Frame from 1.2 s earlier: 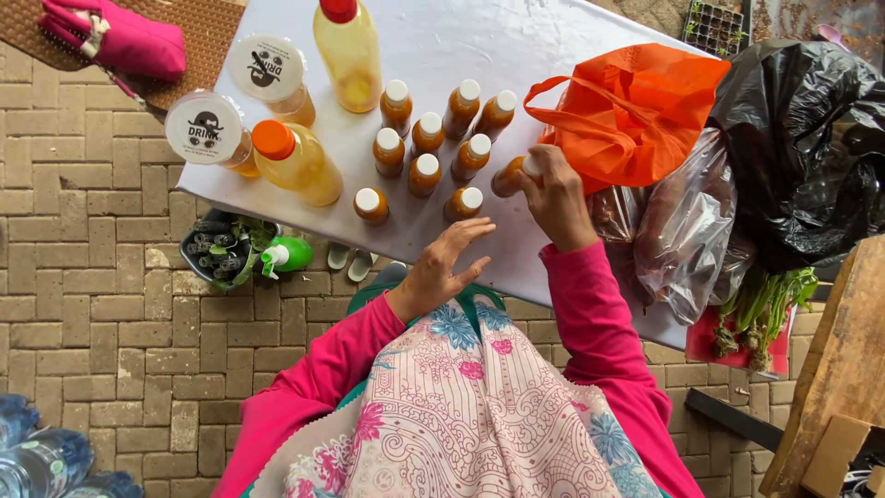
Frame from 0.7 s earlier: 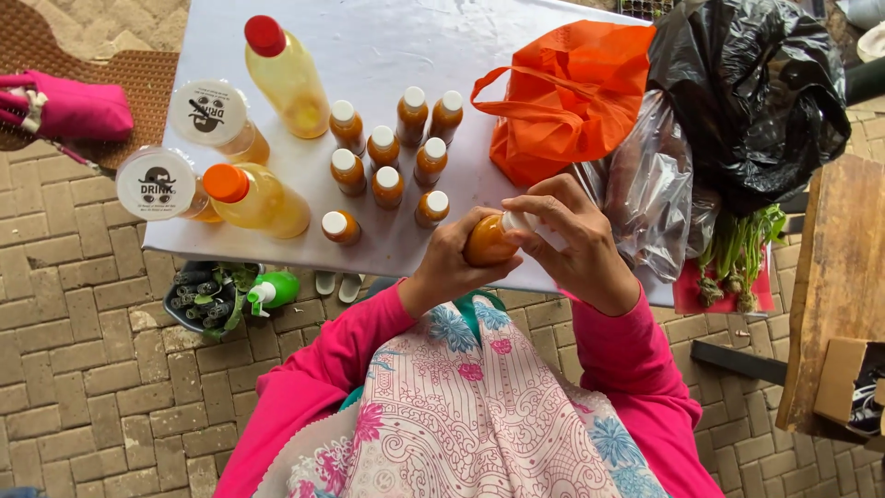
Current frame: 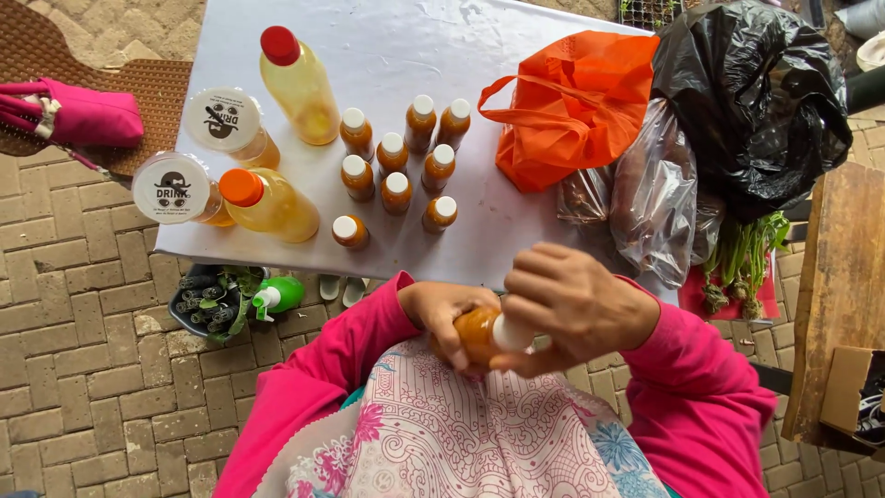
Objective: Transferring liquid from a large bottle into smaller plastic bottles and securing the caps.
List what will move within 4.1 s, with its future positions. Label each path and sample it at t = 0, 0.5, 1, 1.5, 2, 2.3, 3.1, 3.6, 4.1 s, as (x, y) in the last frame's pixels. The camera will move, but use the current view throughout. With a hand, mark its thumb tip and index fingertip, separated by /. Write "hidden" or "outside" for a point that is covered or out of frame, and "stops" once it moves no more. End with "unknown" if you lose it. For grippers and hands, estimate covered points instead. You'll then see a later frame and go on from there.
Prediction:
small white-capped bottle of orange drink: (487, 333) (484, 326) (487, 331) (518, 228) (506, 180) (520, 169) (485, 153) stops
small white-capped bottle of orange drink: (350, 231) (350, 231) (350, 231) (350, 231) (350, 231) (350, 231) (357, 235) (400, 247) (433, 290)
left hand: (473, 367)/(506, 349) (475, 372)/(512, 347) (476, 376)/(508, 355) (538, 240)/(525, 200) (530, 188)/(500, 156) (459, 224)/(423, 174) (382, 233)/(355, 213) (421, 260)/(408, 230) (449, 323)/(466, 287)
right hand: (492, 360)/(523, 309) (489, 341)/(521, 322) (496, 350)/(534, 326) (531, 210)/(558, 223) (507, 156)/(550, 174) (522, 147)/(559, 155) (478, 218)/(487, 224) (486, 248)/(477, 244) (431, 292)/(435, 264)

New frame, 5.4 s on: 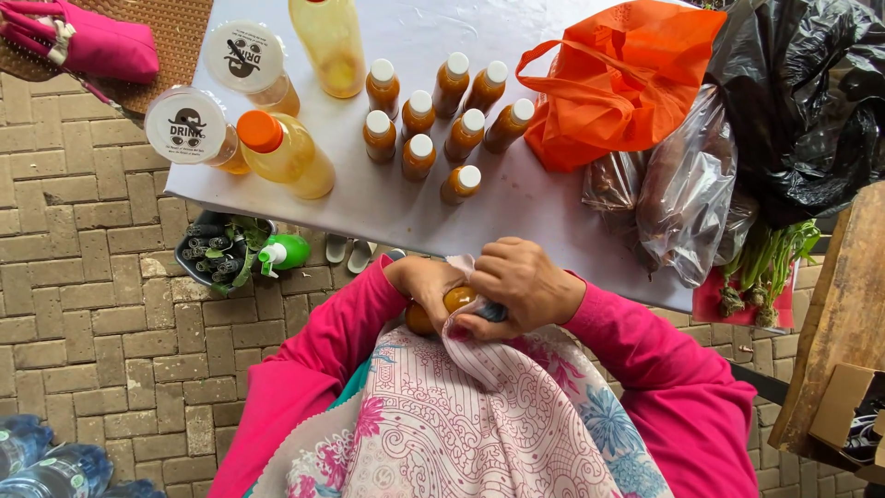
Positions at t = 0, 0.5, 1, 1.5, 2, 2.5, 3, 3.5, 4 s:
small white-capped bottle of orange drink: (449, 303) (462, 309) (500, 235) (394, 198) (403, 194) (409, 193) (441, 188) stops
orange fabric tote bag: (621, 83) (621, 83) (621, 83) (621, 83) (621, 83) (621, 83) (621, 83) (623, 100) (641, 93)
left hand: (452, 334)/(484, 313) (459, 343)/(487, 325) (504, 242)/(498, 216) (418, 208)/(392, 182) (426, 203)/(390, 176) (418, 211)/(388, 177) (499, 242)/(497, 241) (608, 165)/(592, 120) (596, 137)/(604, 119)
right hand: (462, 322)/(490, 291) (476, 321)/(504, 303) (496, 238)/(527, 243) (489, 239)/(507, 224) (456, 193)/(477, 175) (508, 237)/(502, 255) (665, 279)/(628, 251) (710, 276)/(670, 287) (683, 169)/(708, 139)

